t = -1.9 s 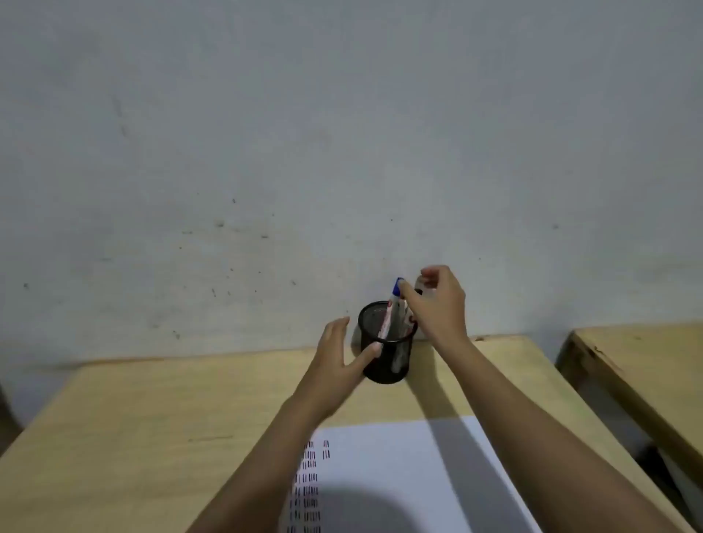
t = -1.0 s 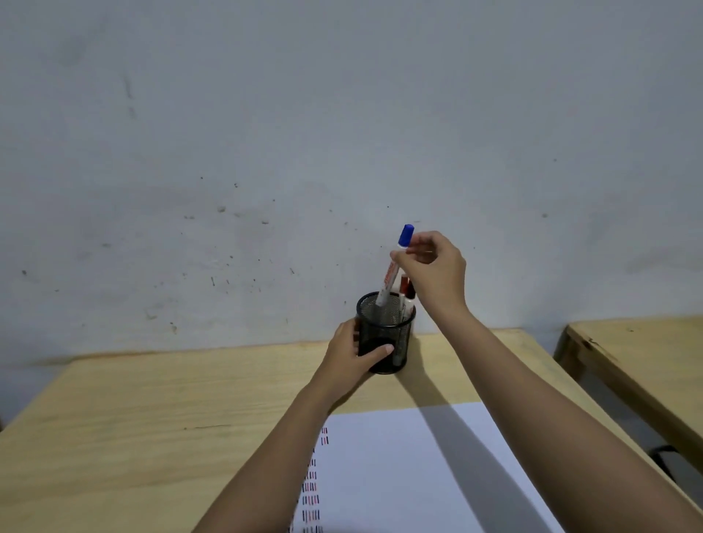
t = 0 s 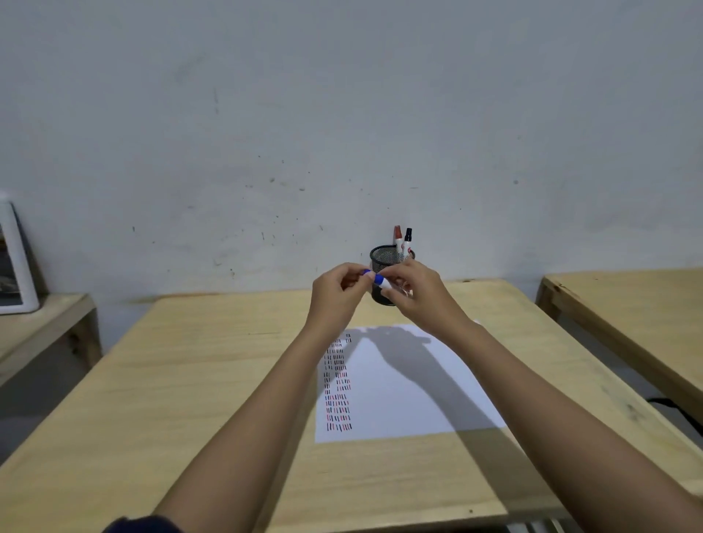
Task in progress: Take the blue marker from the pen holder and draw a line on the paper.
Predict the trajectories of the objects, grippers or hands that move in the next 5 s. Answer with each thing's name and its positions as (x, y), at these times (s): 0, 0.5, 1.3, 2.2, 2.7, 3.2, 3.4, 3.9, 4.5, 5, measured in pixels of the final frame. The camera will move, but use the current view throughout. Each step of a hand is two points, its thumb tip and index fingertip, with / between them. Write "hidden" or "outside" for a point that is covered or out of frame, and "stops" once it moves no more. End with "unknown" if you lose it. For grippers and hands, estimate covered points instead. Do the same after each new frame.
blue marker: (391, 288) (379, 285) (397, 294) (378, 309) (373, 310) (390, 308) (403, 310) (402, 298) (406, 288) (401, 292)
blue marker cap: (373, 277) (334, 286) (291, 323) (298, 333) (298, 333) (298, 333) (301, 327) (309, 310) (360, 300) (354, 303)
left hand: (370, 273)/(374, 273) (328, 286)/(333, 284) (294, 321)/(294, 332) (352, 370)/(339, 338) (351, 370)/(336, 338) (352, 370)/(338, 340) (328, 338)/(317, 312) (327, 306)/(329, 307) (359, 294)/(361, 293) (354, 297)/(355, 295)
right hand: (384, 286)/(375, 278) (395, 288)/(399, 282) (370, 294)/(375, 291) (354, 324)/(359, 319) (349, 327)/(354, 322) (362, 315)/(368, 311) (375, 303)/(378, 308) (375, 290)/(375, 294) (372, 288)/(371, 291) (366, 289)/(368, 293)

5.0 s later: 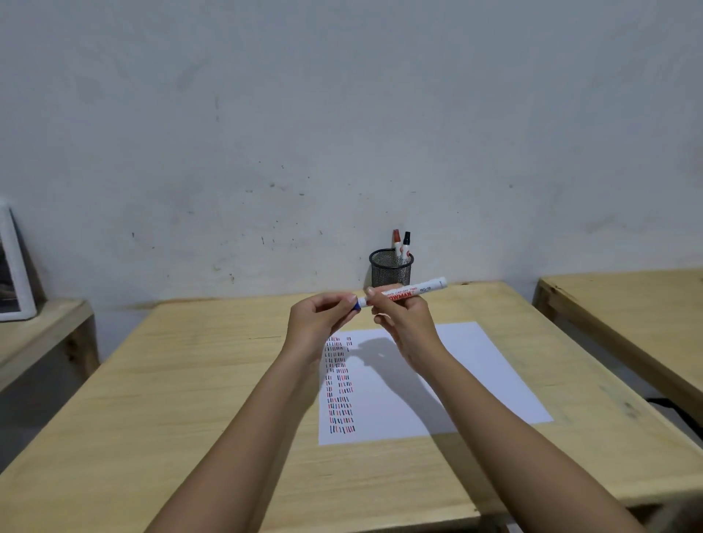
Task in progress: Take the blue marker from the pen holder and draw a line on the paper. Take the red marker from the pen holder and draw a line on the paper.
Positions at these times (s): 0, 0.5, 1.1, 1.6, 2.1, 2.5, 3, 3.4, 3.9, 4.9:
blue marker: (402, 293) (370, 292) (407, 226) (379, 255) (380, 262) stops
blue marker cap: (356, 304) (344, 272) (420, 195) (377, 231) (377, 237) stops
red marker: (398, 253) (398, 253) (398, 253) (398, 253) (398, 253) (398, 253) (382, 260) (384, 260) (400, 225) (388, 293)
red marker cap: (397, 235) (397, 235) (397, 235) (397, 235) (397, 235) (397, 235) (377, 240) (378, 241) (405, 191) (348, 281)
left hand: (355, 299)/(356, 297) (351, 271)/(348, 262) (387, 282)/(372, 268) (399, 287)/(383, 266) (398, 287)/(384, 265) (399, 286)/(384, 265) (398, 288)/(384, 270) (397, 289)/(385, 267) (400, 286)/(385, 273) (348, 280)/(355, 281)
right hand: (367, 291)/(369, 295) (389, 313)/(392, 304) (400, 228)/(406, 221) (376, 253)/(379, 249) (397, 229)/(403, 226) (392, 250)/(399, 241) (379, 251)/(382, 249) (379, 254)/(384, 255) (401, 211)/(402, 210) (400, 301)/(401, 296)

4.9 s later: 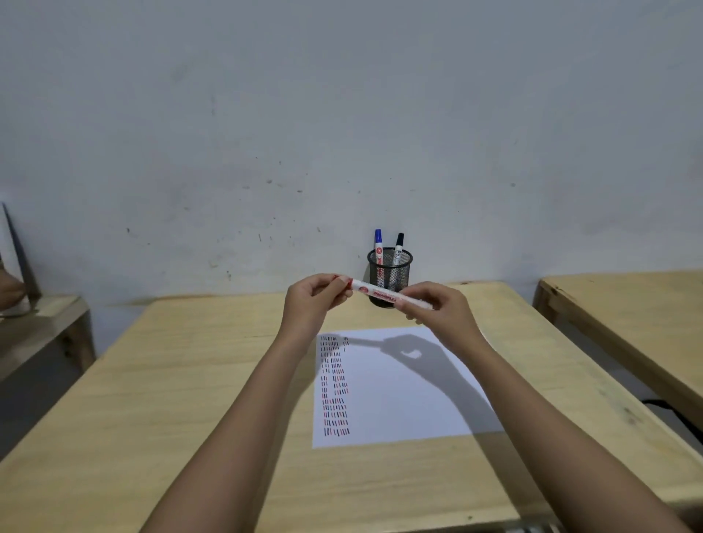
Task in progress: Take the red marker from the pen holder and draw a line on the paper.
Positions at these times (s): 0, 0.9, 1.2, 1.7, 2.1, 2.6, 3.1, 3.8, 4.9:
red marker: (384, 295) (369, 303) (374, 305) (367, 315) (366, 317) (368, 315) (389, 302) (405, 281) (378, 281)
red marker cap: (344, 281) hidden hidden (302, 337) (302, 337) (302, 337) (321, 321) (354, 293) (361, 247)
left hand: (345, 281)/(351, 281) (300, 332)/(297, 336) (311, 332)/(300, 322) (343, 370)/(335, 364) (342, 370)/(332, 351) (343, 367)/(333, 352) (311, 330)/(310, 326) (353, 290)/(354, 286) (366, 243)/(362, 235)
right hand: (397, 303)/(398, 297) (357, 310)/(364, 305) (357, 314)/(358, 313) (352, 330)/(359, 324) (349, 329)/(356, 326) (351, 330)/(358, 329) (368, 303)/(365, 305) (376, 284)/(377, 285) (375, 292)/(372, 278)

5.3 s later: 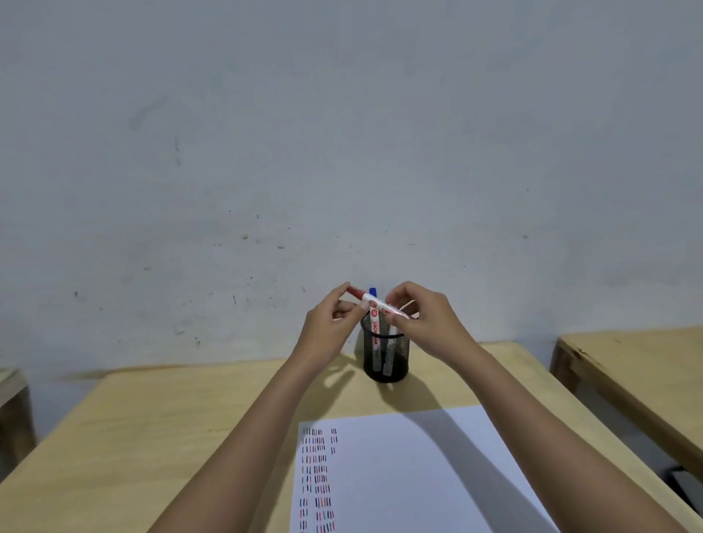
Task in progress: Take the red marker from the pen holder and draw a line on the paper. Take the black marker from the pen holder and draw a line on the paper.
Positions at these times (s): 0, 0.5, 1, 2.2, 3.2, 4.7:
red marker: (383, 307) (404, 286) (406, 308) (375, 332) stops
red marker cap: (356, 292) (409, 254) (409, 284) (372, 324) stops
black marker: (391, 341) (391, 341) (391, 341) (401, 293) (379, 415) (383, 408)
black marker cap: (398, 299) (398, 299) (398, 299) (400, 263) (342, 387) (279, 430)
left hand: (367, 301)/(357, 286) (390, 333)/(387, 330) (395, 349)/(385, 326) (375, 335)/(367, 329) (333, 385)/(337, 376) (290, 417)/(280, 392)
right hand: (388, 313)/(387, 305) (398, 290)/(401, 281) (402, 306)/(406, 305) (394, 279)/(402, 270) (391, 414)/(398, 401) (343, 410)/(355, 406)

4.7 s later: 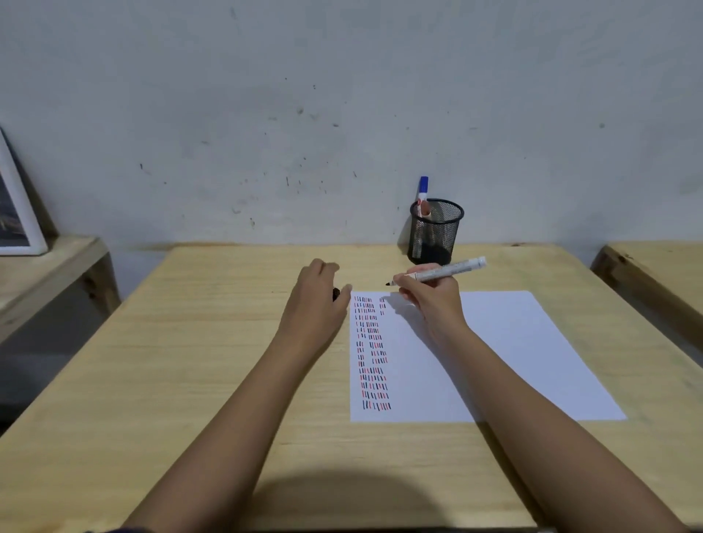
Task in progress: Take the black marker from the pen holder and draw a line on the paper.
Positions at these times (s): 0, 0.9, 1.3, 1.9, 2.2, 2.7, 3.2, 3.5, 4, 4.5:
black marker: (438, 271) (421, 275) (436, 276) (455, 252) (462, 245) (484, 243) (482, 237) (435, 221) (460, 193) (465, 179)
black marker cap: (335, 293) (336, 297) (336, 297) (359, 278) (384, 251) (414, 246) (412, 241) (376, 216) (441, 157) (481, 150)
left hand: (347, 281)/(335, 263) (376, 331)/(368, 308) (375, 329)/(367, 310) (355, 275)/(359, 273) (379, 250)/(382, 246) (409, 243)/(412, 238) (409, 240)/(412, 234) (373, 212)/(373, 204) (447, 145)/(444, 137) (443, 253)/(435, 228)
right hand: (396, 278)/(407, 275) (390, 293)/(401, 290) (399, 284)/(405, 283) (417, 250)/(418, 249) (420, 241)/(423, 240) (435, 238)/(445, 236) (426, 236)/(433, 233) (462, 229)/(465, 219) (453, 209)/(451, 200) (454, 186)/(459, 181)

